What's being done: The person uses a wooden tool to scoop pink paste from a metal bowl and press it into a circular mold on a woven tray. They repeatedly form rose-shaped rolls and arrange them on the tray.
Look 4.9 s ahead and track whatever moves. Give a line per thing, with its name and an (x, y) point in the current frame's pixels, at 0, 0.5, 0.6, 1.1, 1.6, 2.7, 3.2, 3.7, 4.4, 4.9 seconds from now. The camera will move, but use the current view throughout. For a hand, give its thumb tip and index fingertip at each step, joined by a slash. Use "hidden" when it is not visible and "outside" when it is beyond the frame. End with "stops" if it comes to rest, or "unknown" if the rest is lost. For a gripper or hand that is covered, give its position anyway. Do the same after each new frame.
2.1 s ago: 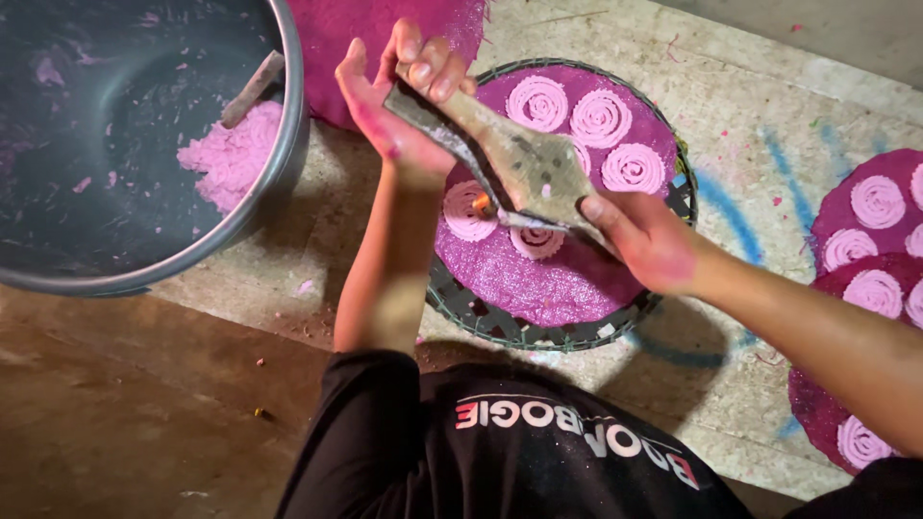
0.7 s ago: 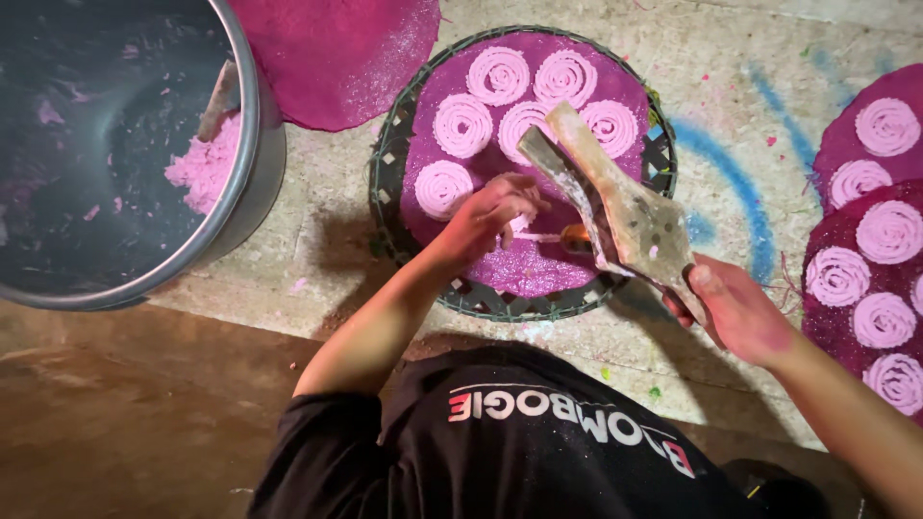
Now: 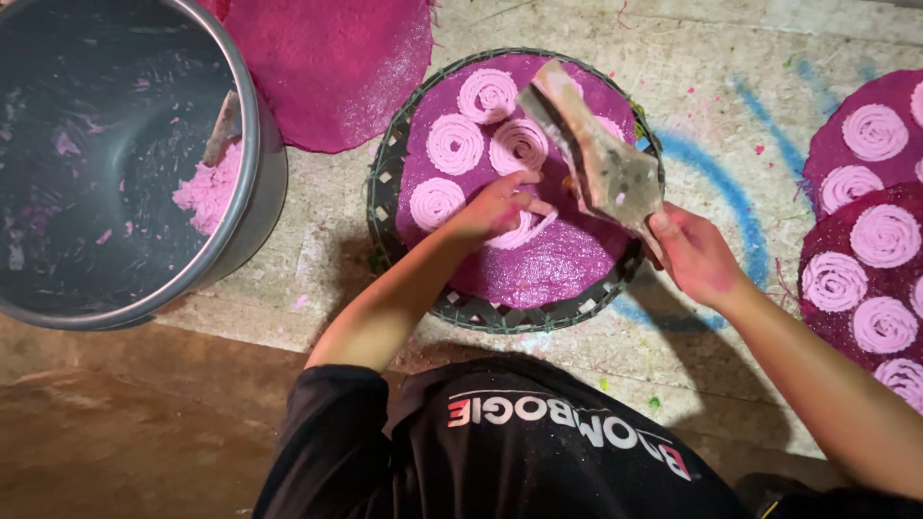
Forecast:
wooden dough press: (603, 161) (639, 181) (648, 190) (703, 216) (717, 222) (582, 167) (591, 159) (591, 172) (601, 179) (555, 139)
left hand: (528, 198)/(538, 181) (502, 211)/(517, 165) (496, 211)/(515, 165) (509, 211)/(538, 199) (506, 203)/(532, 185) (454, 71)/(483, 93) (454, 69)/(485, 88) (444, 70)/(482, 94) (455, 75)/(491, 99) (406, 24)/(444, 58)
right hand: (656, 217)/(633, 230) (694, 257)/(643, 257) (703, 265)/(647, 269) (746, 292)/(674, 272) (757, 295)/(678, 276) (642, 182)/(643, 210) (652, 173)/(667, 219) (664, 188)/(666, 230) (668, 193)/(686, 251) (618, 157)/(615, 182)

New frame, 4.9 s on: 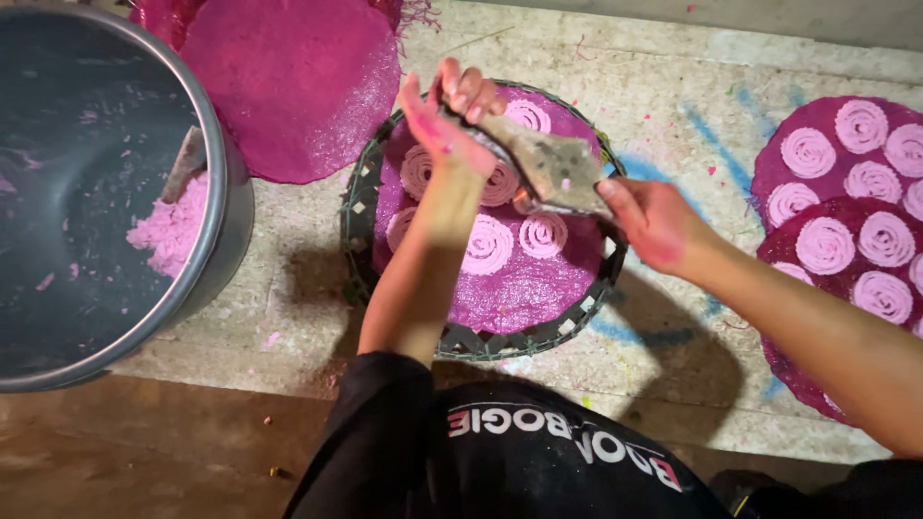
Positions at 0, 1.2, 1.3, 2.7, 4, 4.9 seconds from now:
wooden dough press: (548, 170) (641, 190) (643, 182) (542, 435) outside outside
wooden spatula: (183, 164) (183, 164) (183, 164) (183, 164) hidden (127, 405)
left hand: (409, 67)/(445, 97) (575, 208)/(589, 188) (572, 216)/(584, 188) (578, 472)/(592, 438) outside outside
right hand: (607, 186)/(604, 209) (699, 225)/(707, 263) (697, 218)/(704, 255) (677, 517)/(700, 410) (95, 284)/(77, 268) (162, 408)/(161, 395)

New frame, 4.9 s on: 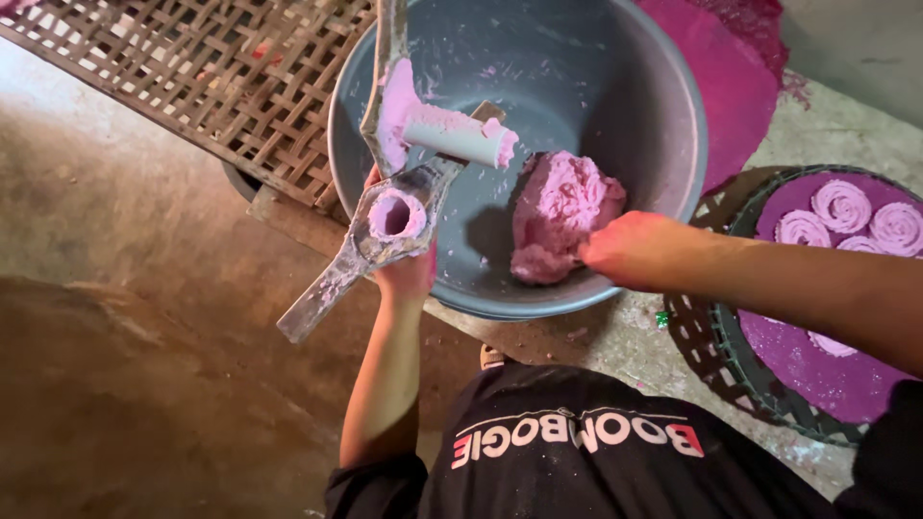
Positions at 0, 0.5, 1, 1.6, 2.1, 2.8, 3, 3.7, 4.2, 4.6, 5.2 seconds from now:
wooden dough press: (397, 180) (491, 226) (436, 210) (461, 211) (432, 173) (415, 128) (376, 91) (708, 346) (868, 294) outside (820, 287)
wooden spatula: (577, 257) (605, 190) (547, 220) (521, 212) (488, 145) (516, 204) (553, 190) (590, 135) stops
round woven tray with purple mat: (839, 296) (839, 296) (839, 296) (839, 296) (839, 296) (839, 296) (839, 296) (839, 296) (839, 296) (753, 256) (786, 234)
left hand: (434, 206)/(389, 164) (518, 246)/(498, 185) (475, 216)/(475, 194) (481, 237)/(467, 178) (454, 182)/(429, 154) (442, 149)/(343, 79) (426, 124)/(391, 91) (678, 362)/(679, 332) (829, 343)/(831, 304) (645, 308)/(619, 258) (680, 170)/(772, 154)
right hand: (614, 264)/(609, 258) (669, 193)/(640, 178) (681, 247)/(621, 205) (613, 240)/(583, 221) (602, 216)/(556, 156) (544, 232)/(531, 200) (587, 210)/(568, 189) (799, 329)/(802, 362) outside/(850, 367) outside outside/(837, 367)

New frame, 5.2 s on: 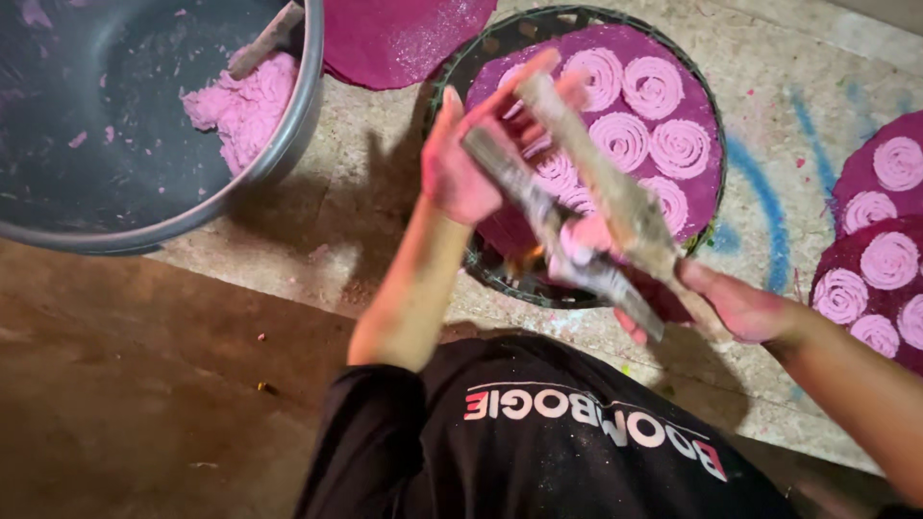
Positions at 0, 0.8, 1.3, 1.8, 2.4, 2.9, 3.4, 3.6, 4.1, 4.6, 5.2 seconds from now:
wooden dough press: (598, 223) (558, 193) (562, 187) (566, 223) (535, 207) (602, 182) (675, 277) (694, 278) (707, 200) (677, 223) (830, 270)
left hand: (442, 90)/(548, 61) (414, 89)/(441, 104) (406, 81)/(441, 91) (400, 115)/(442, 124) (362, 88)/(409, 101) (439, 60)/(495, 69) (470, 85)/(556, 112) (507, 75)/(590, 106) outside (541, 269)/(547, 258) (521, 226)/(527, 206)
right hand: (688, 265)/(617, 287) (626, 224)/(619, 251) (639, 217)/(627, 235) (644, 237)/(638, 295) (606, 234)/(607, 282) (688, 216)/(679, 265) (821, 323)/(739, 348) (840, 328)/(752, 348) (827, 262)/(741, 287) (740, 294)/(674, 267) (890, 362)/(775, 247)

